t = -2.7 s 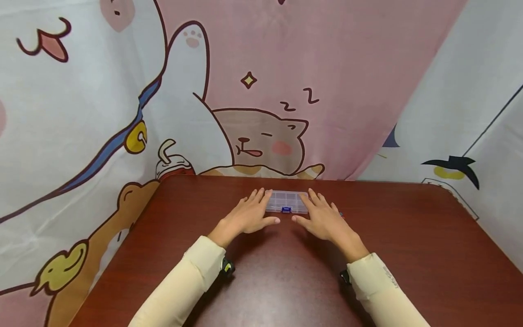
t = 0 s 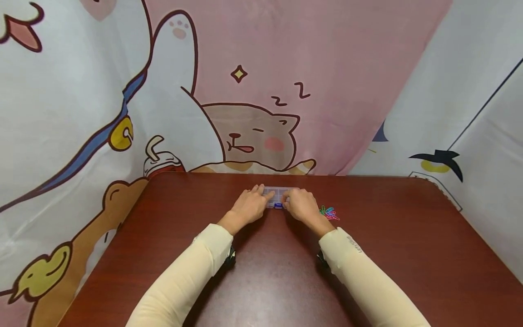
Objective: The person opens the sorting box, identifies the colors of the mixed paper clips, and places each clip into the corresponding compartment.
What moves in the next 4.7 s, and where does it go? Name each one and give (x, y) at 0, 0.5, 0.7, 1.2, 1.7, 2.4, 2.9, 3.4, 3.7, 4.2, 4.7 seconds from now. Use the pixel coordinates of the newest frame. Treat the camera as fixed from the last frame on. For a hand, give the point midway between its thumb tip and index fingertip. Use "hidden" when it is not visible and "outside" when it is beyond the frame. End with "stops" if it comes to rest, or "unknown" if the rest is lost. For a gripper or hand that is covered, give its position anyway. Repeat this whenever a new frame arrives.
right hand: (289, 205) (291, 211) (292, 211) (294, 208) (293, 195) (293, 199) (293, 199) (292, 197) (293, 194) (294, 189) (296, 181)

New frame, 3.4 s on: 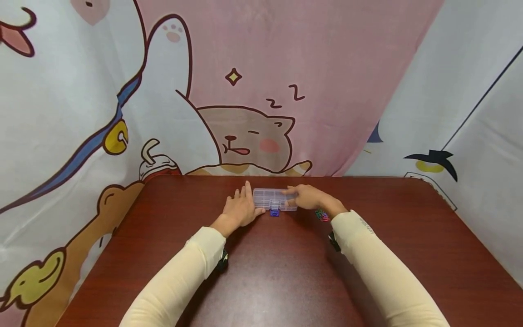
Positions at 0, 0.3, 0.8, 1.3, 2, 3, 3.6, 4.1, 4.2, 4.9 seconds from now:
right hand: (288, 198) (289, 195) (290, 190) (292, 182) unknown

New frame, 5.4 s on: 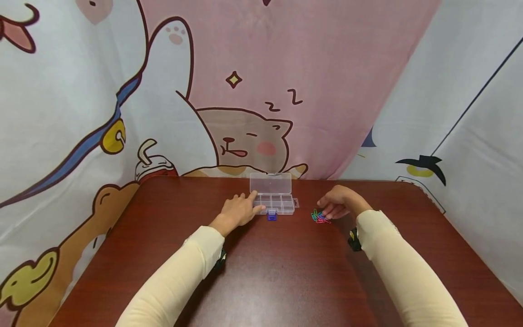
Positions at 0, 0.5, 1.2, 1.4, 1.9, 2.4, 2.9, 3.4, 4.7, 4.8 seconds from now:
green paper clip: hidden hidden (314, 212) (314, 212) (311, 209) (297, 200) (290, 195) (289, 194) (286, 203) (286, 203)
right hand: (325, 206) (321, 211) (322, 213) (322, 213) (318, 207) (303, 198) (295, 192) (296, 191) (306, 197) (310, 199)

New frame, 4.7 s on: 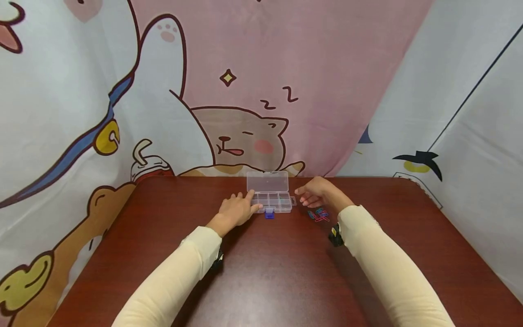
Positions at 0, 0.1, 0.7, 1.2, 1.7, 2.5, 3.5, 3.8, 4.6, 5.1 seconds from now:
pink paper clip: hidden hidden (315, 216) (314, 215) (313, 213) (290, 199) (287, 207) stops
right hand: (303, 195) (307, 197) (318, 213) (319, 217) (319, 213) (295, 196) (295, 198) (300, 197) (318, 211) (317, 214)

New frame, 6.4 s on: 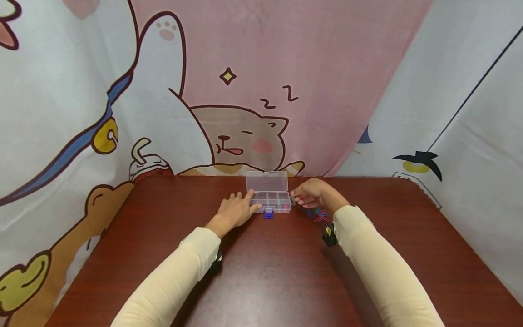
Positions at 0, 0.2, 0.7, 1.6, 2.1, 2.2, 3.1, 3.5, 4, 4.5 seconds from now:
green paper clip: (293, 199) (290, 195) (287, 193) (280, 200) stops
right hand: (297, 195) (294, 192) (292, 188) (295, 190) (305, 196) (308, 198) (317, 213) (318, 216) (319, 216) (315, 213)

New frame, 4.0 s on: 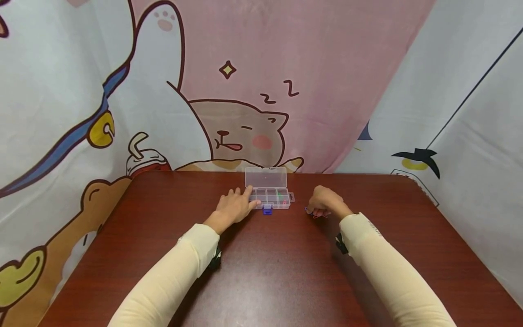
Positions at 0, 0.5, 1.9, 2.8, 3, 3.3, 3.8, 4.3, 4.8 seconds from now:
blue paper clip: (308, 211) (306, 210) (272, 190) (272, 196) stops
right hand: (318, 213) (314, 210) (278, 189) (281, 191) (286, 192) (298, 191) (316, 202) (322, 207) (323, 210)

